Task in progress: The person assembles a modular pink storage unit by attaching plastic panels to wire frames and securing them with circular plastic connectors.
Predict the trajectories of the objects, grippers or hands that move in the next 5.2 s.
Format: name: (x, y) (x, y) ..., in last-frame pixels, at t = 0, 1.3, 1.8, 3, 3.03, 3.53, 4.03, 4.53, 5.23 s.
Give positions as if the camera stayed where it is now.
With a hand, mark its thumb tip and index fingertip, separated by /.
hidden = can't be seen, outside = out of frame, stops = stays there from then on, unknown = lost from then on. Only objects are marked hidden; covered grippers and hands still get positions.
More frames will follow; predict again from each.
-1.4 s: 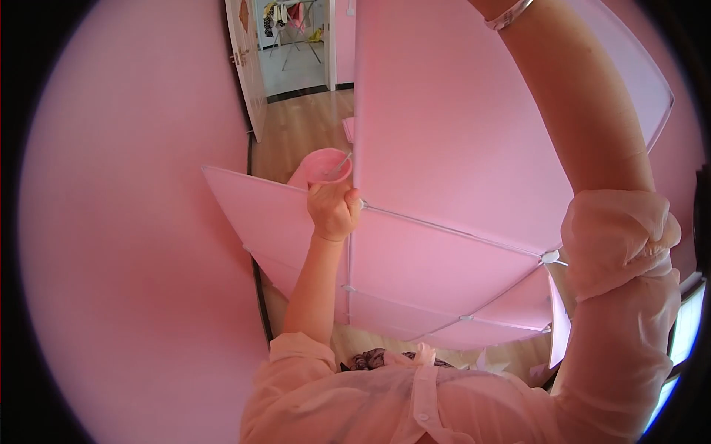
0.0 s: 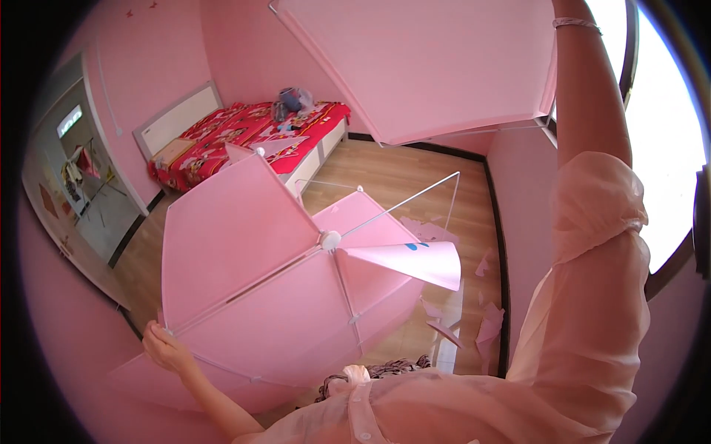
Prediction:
plain pink panel with wire frame: (428, 61) (520, 203) (519, 235) (485, 200) (484, 198) (476, 192) (439, 159) (394, 135) (336, 132)
round white plastic connector: hidden (589, 183) (568, 207) (457, 166) (455, 167) (421, 187) (410, 217) hidden hidden
pink modular storage unit: (283, 294) (305, 273) stops
left hand: (155, 324)/(157, 322) (472, 210)/(464, 214) (470, 239)/(461, 242) (471, 175)/(456, 166) (467, 170)/(452, 159) (412, 179)/(419, 183) (404, 207)/(410, 214) (419, 264)/(418, 272) (347, 127)/(338, 137)

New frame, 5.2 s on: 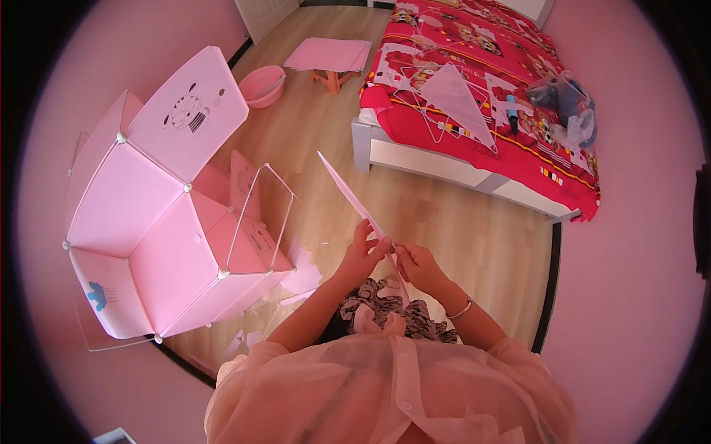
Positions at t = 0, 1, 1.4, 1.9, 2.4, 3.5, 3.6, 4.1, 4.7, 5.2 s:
plain pink panel with wire frame: (364, 215) (306, 203) (318, 233) (364, 287) (369, 333) (321, 352) (317, 349) (394, 356) (403, 366) (323, 378)
left hand: (389, 242)/(373, 221) (322, 205)/(319, 204) (360, 209)/(355, 207) (351, 300)/(349, 301) (360, 366)/(359, 366) (331, 321)/(332, 325) (334, 323)/(335, 326) (348, 335)/(350, 339) (360, 350)/(365, 360) (334, 349)/(333, 351)
right hand: (398, 249)/(392, 252) (347, 185)/(354, 191) (343, 194)/(345, 193) (337, 202)/(341, 201) (326, 230)/(326, 228) (313, 323)/(314, 314) (306, 321)/(307, 314) (303, 311)/(303, 308) (293, 304)/(297, 302) (345, 327)/(364, 323)

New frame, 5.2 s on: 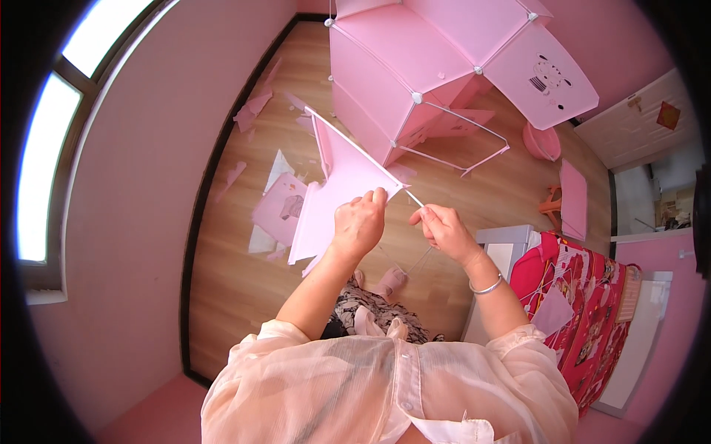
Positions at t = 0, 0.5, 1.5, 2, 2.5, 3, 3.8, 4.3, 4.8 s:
plain pink panel with wire frame: (342, 189) (374, 160) (424, 222) (423, 229) (510, 272) (561, 304) (555, 309) hidden hidden
pink door panel with cartoon zebra: (541, 75) (541, 75) (541, 75) (541, 75) (541, 75) (541, 75) (541, 75) (547, 81) (539, 90)
left hand: (379, 204)/(377, 202) (347, 177)/(350, 172) (354, 166)/(365, 175) (357, 138)/(361, 161) (385, 184)/(384, 180) (436, 239)/(431, 239) (447, 238)/(442, 239) (511, 49)/(507, 49) (536, 22)/(535, 18)
right hand: (417, 216)/(415, 236) (462, 238)/(454, 256) (544, 240)/(536, 256) (524, 261)/(517, 275) (549, 329)/(538, 332) (556, 349)/(553, 347) (544, 274)/(541, 276) (580, 96)/(581, 94) (549, 52)/(556, 63)

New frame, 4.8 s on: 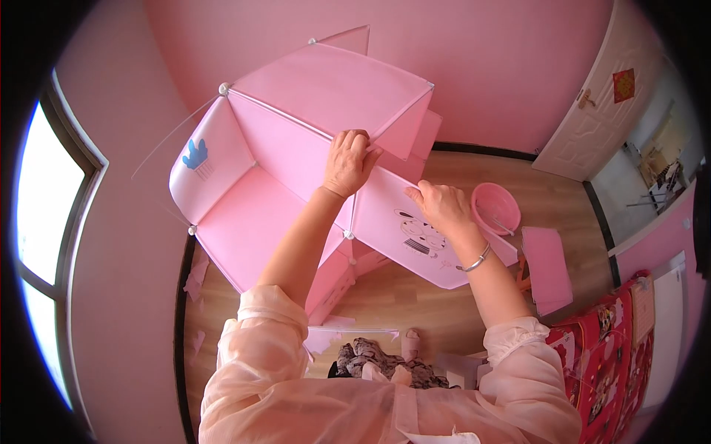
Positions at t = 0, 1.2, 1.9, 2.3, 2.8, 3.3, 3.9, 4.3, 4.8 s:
round white plastic connector: hidden (344, 172) (374, 207) (392, 205) (384, 195) (370, 225) (368, 257) (354, 246) (358, 244)
pink door panel with cartoon zebra: (428, 231) (385, 232) (427, 244) (429, 241) (423, 240) (424, 249) (421, 254) (422, 244) (425, 246)
left hand: (373, 146)/(369, 142) (353, 170)/(337, 190) (384, 212)/(368, 217) (399, 208)/(385, 206) (398, 192)/(380, 197) (366, 225)/(366, 224) (380, 261)/(362, 247) (365, 248)/(350, 235) (380, 251)/(359, 230)
right hand: (409, 190)/(428, 196) (405, 222)/(414, 226) (435, 240)/(450, 239) (445, 236)/(459, 235) (443, 232)/(454, 231) (446, 252)/(449, 250) (450, 269)/(445, 262) (448, 254)/(444, 246) (449, 254)/(446, 245)

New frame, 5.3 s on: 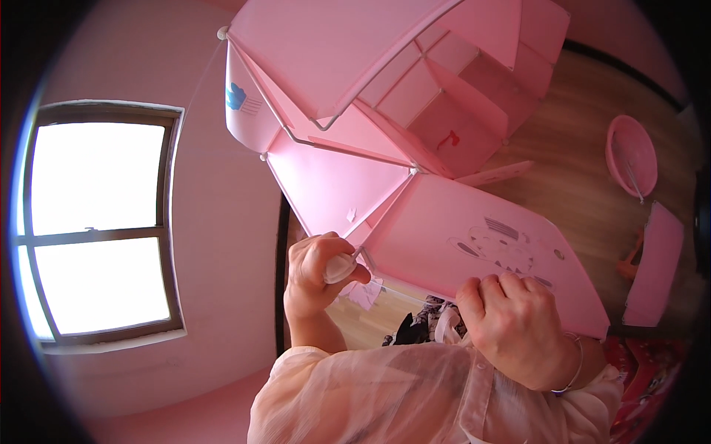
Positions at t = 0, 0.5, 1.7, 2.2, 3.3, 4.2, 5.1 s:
pink door panel with cartoon zebra: (483, 246) (483, 250) (463, 244) (469, 241) (488, 225) (491, 241) (491, 245)
pink modular storage unit: (372, 117) (372, 117) (372, 117) (372, 117) (364, 116) (358, 118) (355, 110)
left hand: (370, 271)/(347, 256) (359, 285)/(343, 246) (378, 201)/(360, 197) (351, 246)/(363, 233) (392, 138)/(389, 146) (396, 135)/(393, 141) (387, 125)/(389, 135)
right hand: (483, 306)/(482, 290) (487, 306)/(484, 292) (479, 263)/(502, 268) (492, 258)/(512, 263) (541, 284)/(541, 275) (543, 297)/(547, 292) (541, 298)/(552, 303)

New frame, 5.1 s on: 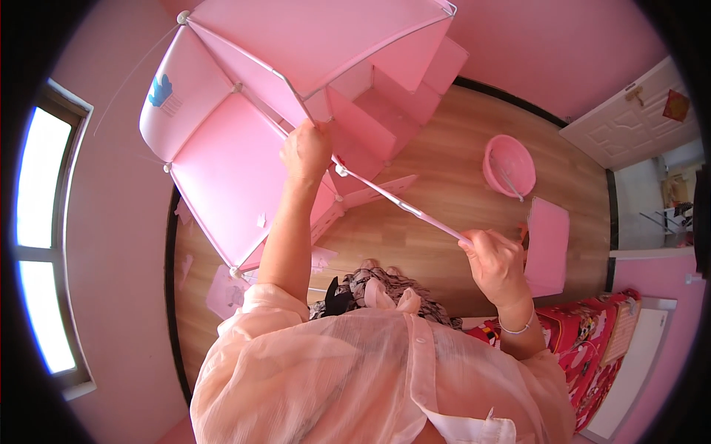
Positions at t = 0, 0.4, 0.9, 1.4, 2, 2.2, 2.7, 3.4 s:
pink door panel with cartoon zebra: (413, 212) (432, 218) (482, 237) (482, 245) (505, 246) (510, 233) (481, 233) (490, 218)
left hand: (318, 125)/(315, 136) (324, 80)/(316, 99) (353, 161)/(357, 167) (327, 147)/(360, 156) (331, 151)/(363, 162) (333, 152)/(363, 155) (328, 146)/(356, 154) (328, 149)/(354, 152)
right hand: (464, 243)/(474, 244) (481, 262)/(483, 261) (547, 254)/(550, 260) (549, 288)/(552, 281) (575, 278)/(579, 273) (587, 254)/(595, 258) (550, 273)/(561, 275) (561, 246)/(575, 247)

